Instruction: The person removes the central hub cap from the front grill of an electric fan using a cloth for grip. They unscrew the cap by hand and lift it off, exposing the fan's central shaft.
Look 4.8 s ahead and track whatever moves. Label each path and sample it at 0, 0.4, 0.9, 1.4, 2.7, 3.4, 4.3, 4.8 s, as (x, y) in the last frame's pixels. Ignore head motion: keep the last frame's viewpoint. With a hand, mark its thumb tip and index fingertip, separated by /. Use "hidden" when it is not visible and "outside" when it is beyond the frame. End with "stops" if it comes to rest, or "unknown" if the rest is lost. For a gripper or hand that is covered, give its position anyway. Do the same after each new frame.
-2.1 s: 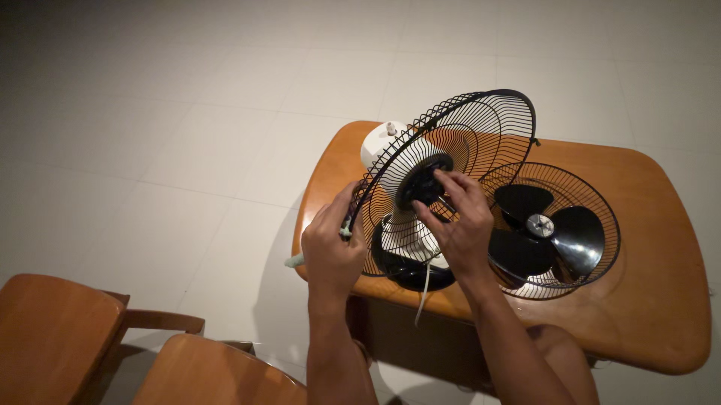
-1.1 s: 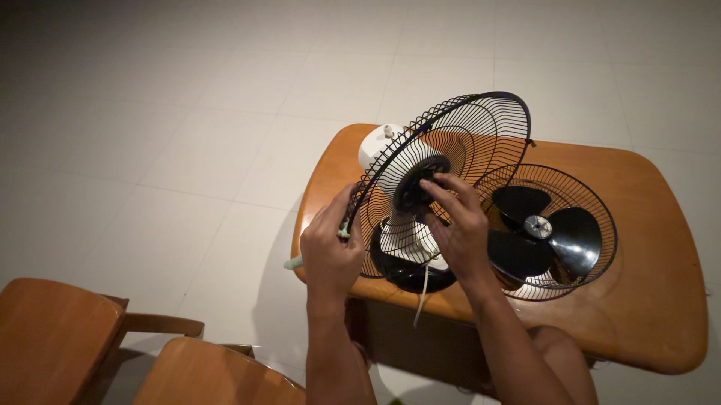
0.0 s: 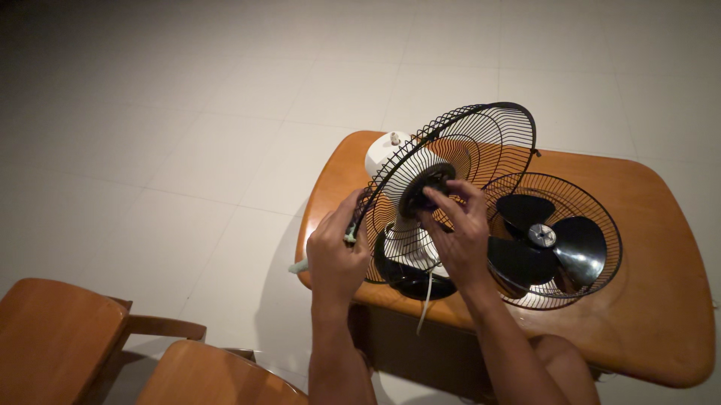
right hand: (420, 215)/(429, 191) (421, 214)/(431, 190) (417, 216)/(435, 186) (420, 213)/(447, 184) (424, 214)/(424, 196) (418, 209)/(440, 185) (415, 209)/(436, 187) (414, 213)/(429, 188)

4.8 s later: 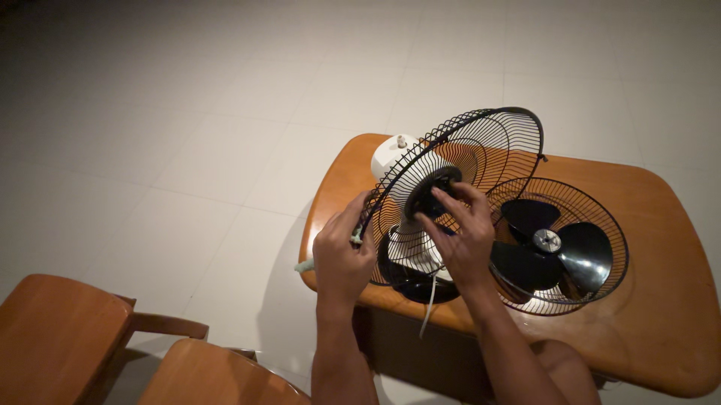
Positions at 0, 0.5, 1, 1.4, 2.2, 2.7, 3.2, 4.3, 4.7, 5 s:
right hand: (419, 215)/(434, 190) (424, 215)/(439, 188) (424, 213)/(446, 189) (421, 213)/(446, 188) (428, 219)/(440, 187) (425, 217)/(444, 190) (429, 212)/(453, 191) (426, 222)/(434, 195) (428, 209)/(449, 192) (425, 209)/(449, 190)

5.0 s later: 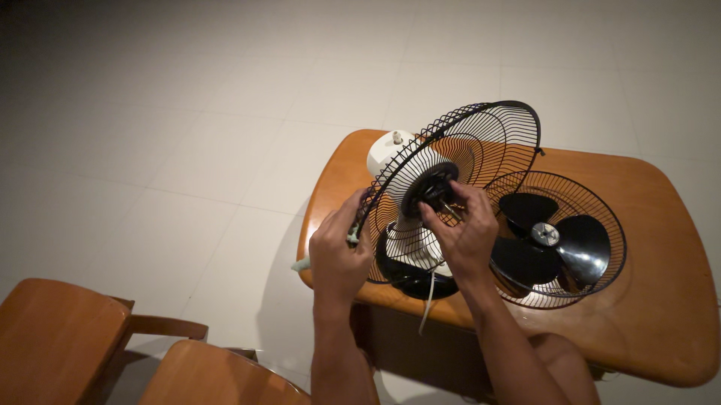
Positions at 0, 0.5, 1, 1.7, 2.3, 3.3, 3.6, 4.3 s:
light green cloth: (303, 263) (303, 265) (304, 264) (305, 265) (305, 267) (301, 267) (299, 262) (347, 286)
left hand: (366, 219)/(362, 187) (364, 217)/(359, 187) (363, 218)/(358, 188) (363, 218)/(360, 189) (365, 220)/(360, 190) (361, 218)/(356, 190) (381, 213)/(358, 189) (418, 222)/(431, 185)
right hand: (423, 205)/(447, 186) (425, 215)/(436, 183) (421, 209)/(445, 185) (423, 219)/(431, 188) (418, 220)/(421, 201) (418, 218)/(432, 190) (425, 221)/(423, 197) (425, 217)/(442, 186)

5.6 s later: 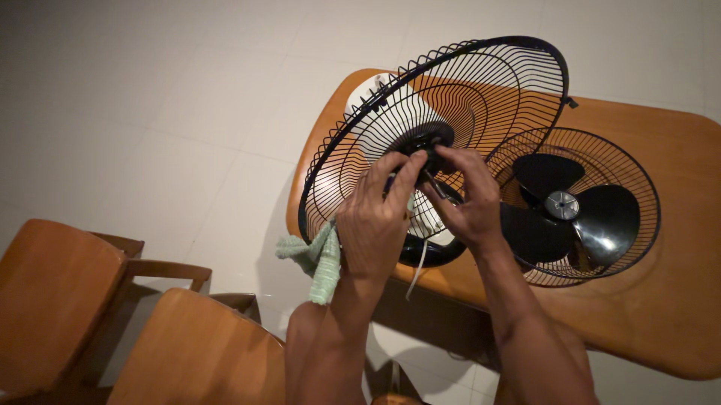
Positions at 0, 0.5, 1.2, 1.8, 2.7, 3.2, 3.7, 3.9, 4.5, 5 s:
black round hub cap: (421, 160) (428, 156) (424, 159) (426, 156) stops
light green cloth: (319, 256) (324, 259) (319, 259) (324, 262) (320, 243) (313, 239) (321, 238) (322, 235) (315, 239) (317, 244)
left hand: (403, 193)/(418, 149) (400, 194)/(417, 150) (409, 190)/(427, 149) (401, 194)/(418, 147) (406, 179)/(441, 137) (412, 186)/(437, 145) (417, 172)/(438, 140) (417, 173)/(433, 143) (417, 174)/(438, 143) (411, 179)/(444, 143)
right hand: (421, 183)/(439, 149) (443, 173)/(450, 144) (441, 169)/(442, 151) (442, 167)/(447, 149) (434, 184)/(441, 175) (434, 187)/(441, 182) (437, 189)/(440, 181) (437, 188)/(439, 182) (435, 188)/(439, 184) (433, 187)/(438, 173)

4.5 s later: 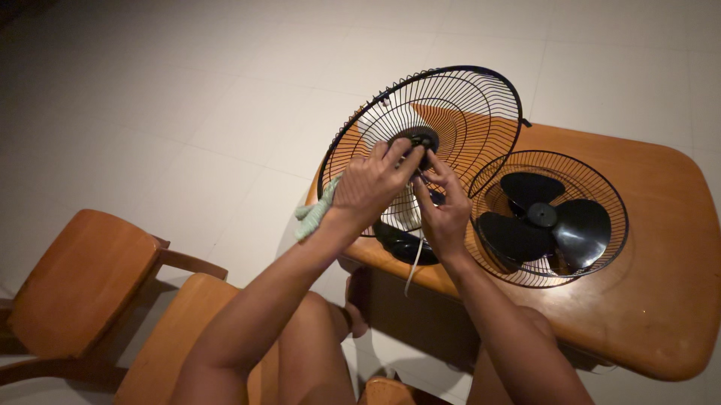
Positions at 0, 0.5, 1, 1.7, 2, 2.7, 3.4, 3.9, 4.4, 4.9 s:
left hand: (401, 167)/(418, 142) (396, 171)/(421, 140) (390, 171)/(394, 157) (395, 168)/(414, 139) (403, 166)/(409, 141) (395, 172)/(421, 145) (398, 170)/(412, 144) (393, 176)/(404, 146) (394, 174)/(407, 145) (395, 182)/(425, 146)
right hand: (417, 180)/(421, 178) (417, 181)/(422, 171) (415, 182)/(419, 181) (416, 181)/(423, 171) (416, 183)/(426, 164) (414, 181)/(424, 162) (414, 182)/(425, 158) (413, 181)/(422, 180) (413, 183)/(427, 160) (415, 182)/(429, 162)

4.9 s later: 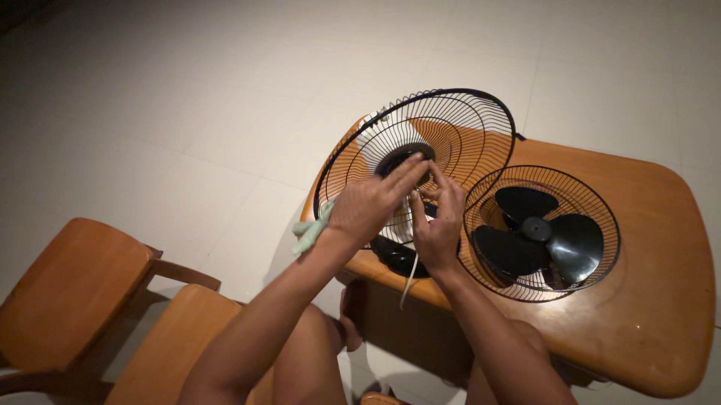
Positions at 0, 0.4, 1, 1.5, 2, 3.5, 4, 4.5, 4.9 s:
light green cloth: (312, 230) (314, 239) (312, 233) (315, 234) (313, 230) (310, 237) (378, 227) (366, 235) (376, 218)
left hand: (391, 195)/(420, 159) (389, 193)/(405, 161) (392, 185)/(406, 154) (398, 182)/(396, 168) (397, 182)/(400, 164) (388, 190)/(403, 155) (414, 212)/(407, 193) (413, 213)/(412, 187) (408, 218)/(405, 193)
right hand: (411, 195)/(424, 175) (413, 197)/(423, 173) (408, 195)/(424, 166) (406, 198)/(415, 184) (405, 196)/(413, 191) (411, 195)/(418, 182) (409, 194)/(421, 172) (411, 187)/(417, 167) (397, 192)/(404, 174)

